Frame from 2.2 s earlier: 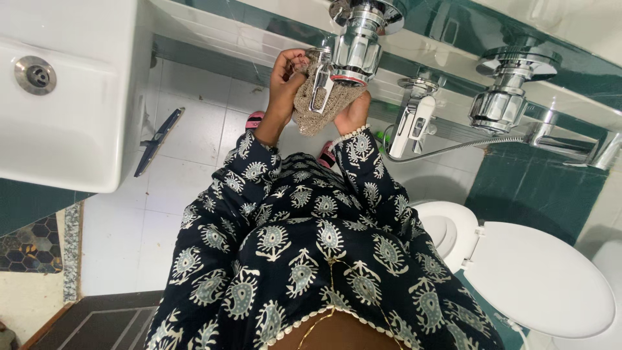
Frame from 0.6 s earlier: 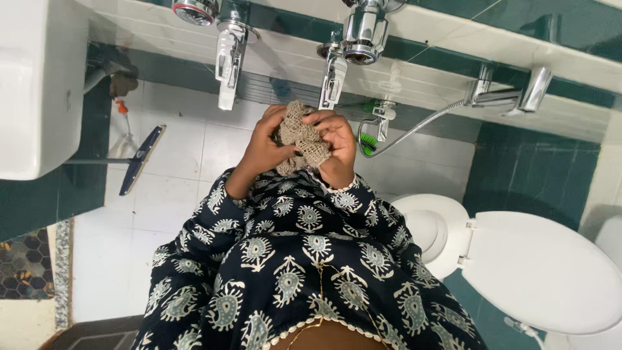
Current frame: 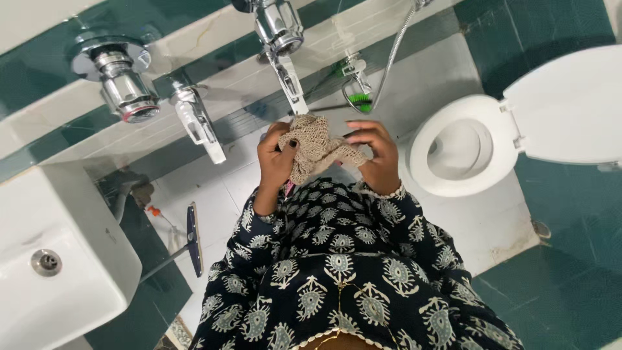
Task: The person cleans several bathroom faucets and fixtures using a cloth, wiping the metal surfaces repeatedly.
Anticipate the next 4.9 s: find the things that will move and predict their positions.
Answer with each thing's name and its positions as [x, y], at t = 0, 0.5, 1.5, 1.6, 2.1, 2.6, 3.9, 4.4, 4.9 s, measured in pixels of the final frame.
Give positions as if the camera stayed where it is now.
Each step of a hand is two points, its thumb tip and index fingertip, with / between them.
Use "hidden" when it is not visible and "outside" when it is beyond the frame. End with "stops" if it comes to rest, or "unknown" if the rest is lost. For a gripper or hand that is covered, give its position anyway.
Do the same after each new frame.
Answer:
beige woven cloth: [317, 148] [332, 132] [368, 76] [361, 73] [345, 70] [346, 78] [355, 80] [322, 90] [319, 97]
left hand: [297, 139]/[291, 131] [310, 126]/[308, 121] [319, 93]/[320, 86] [316, 87]/[320, 81] [328, 80]/[317, 73] [330, 75]/[322, 76] [351, 90]/[324, 91] [316, 100]/[301, 85] [315, 103]/[301, 92]
right hand: [345, 151]/[351, 140] [367, 137]/[371, 130] [423, 67]/[407, 40] [404, 59]/[398, 34] [352, 98]/[348, 67] [351, 84]/[354, 72] [363, 93]/[373, 61] [330, 95]/[327, 78] [331, 103]/[337, 89]

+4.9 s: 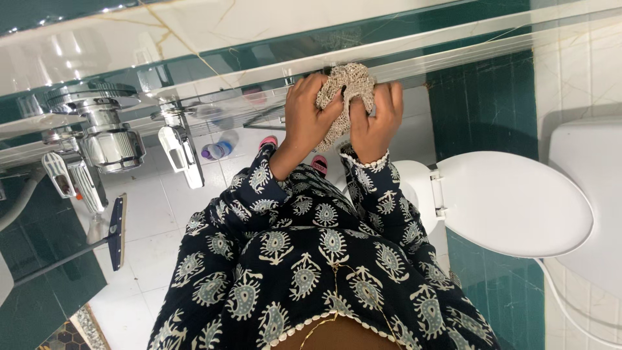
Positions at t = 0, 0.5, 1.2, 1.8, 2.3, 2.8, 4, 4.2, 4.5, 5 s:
beige woven cloth: [347, 91] [343, 95] [353, 113] [402, 86] [365, 92] [347, 84] [353, 108] [357, 117] [364, 116] [347, 114]
left hand: [340, 97]/[329, 83] [335, 91]/[329, 86] [341, 114]/[327, 107] [365, 104]/[349, 91] [354, 73]/[347, 72] [336, 109]/[322, 70] [356, 128]/[338, 102] [359, 138]/[344, 112] [361, 146]/[347, 103] [312, 118]/[317, 101]
right hand: [358, 99]/[368, 87] [352, 103]/[363, 73] [360, 121]/[361, 107] [416, 101]/[441, 76] [433, 95]/[443, 81] [344, 97]/[375, 61] [364, 111]/[376, 96] [369, 127]/[375, 114] [388, 119]/[395, 108] [381, 113]/[386, 100]

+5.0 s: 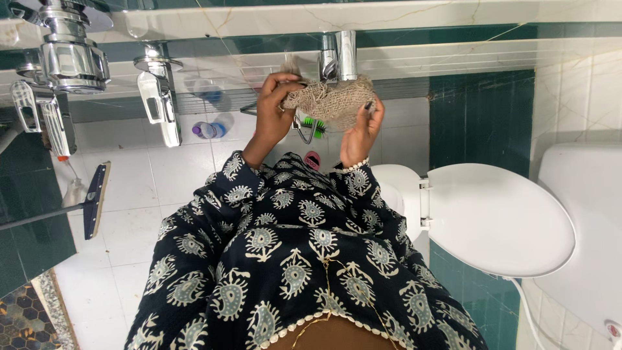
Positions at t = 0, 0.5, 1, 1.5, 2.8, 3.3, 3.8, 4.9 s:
beige woven cloth: [332, 102] [335, 90] [334, 90] [329, 96] [324, 107] [324, 98] [321, 100] [319, 106]
left hand: [296, 101]/[303, 84] [314, 97]/[321, 65] [326, 97]/[327, 61] [332, 99]/[328, 64] [313, 108]/[314, 82] [313, 100]/[317, 74] [322, 101]/[319, 72] [315, 113]/[315, 83]
right hand: [366, 106]/[373, 94] [378, 89]/[382, 63] [378, 75]/[359, 59] [368, 75]/[347, 69] [361, 85]/[349, 73] [354, 75]/[353, 64] [344, 73]/[344, 64] [338, 87]/[332, 78]

